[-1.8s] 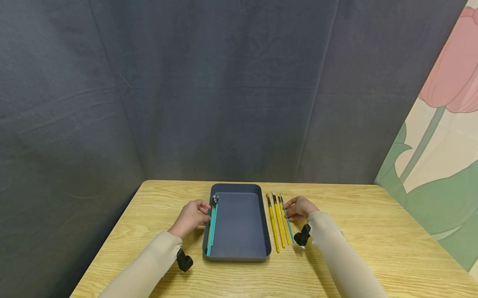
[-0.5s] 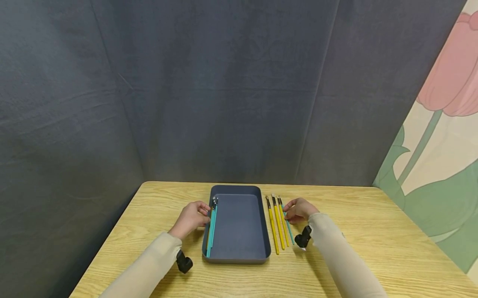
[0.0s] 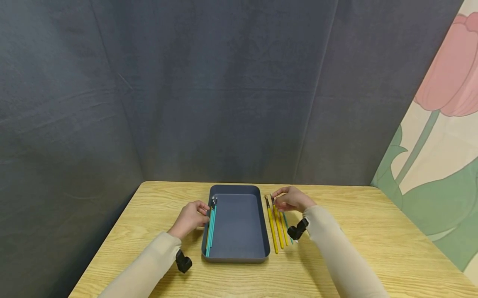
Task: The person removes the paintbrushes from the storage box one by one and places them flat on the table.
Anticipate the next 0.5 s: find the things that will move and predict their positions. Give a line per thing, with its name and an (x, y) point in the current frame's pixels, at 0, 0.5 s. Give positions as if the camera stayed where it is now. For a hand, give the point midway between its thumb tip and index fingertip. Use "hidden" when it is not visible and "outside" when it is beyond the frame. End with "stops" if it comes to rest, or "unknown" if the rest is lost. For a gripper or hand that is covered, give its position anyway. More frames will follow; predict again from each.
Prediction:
right hand: (278, 201) (246, 194)

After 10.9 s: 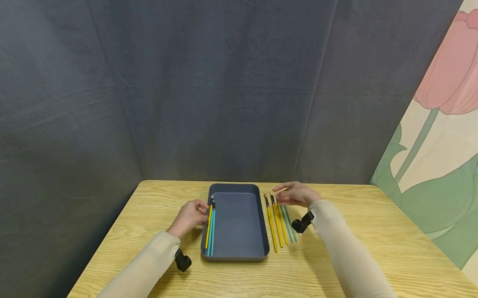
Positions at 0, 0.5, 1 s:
right hand: (281, 194) (249, 192) (226, 203)

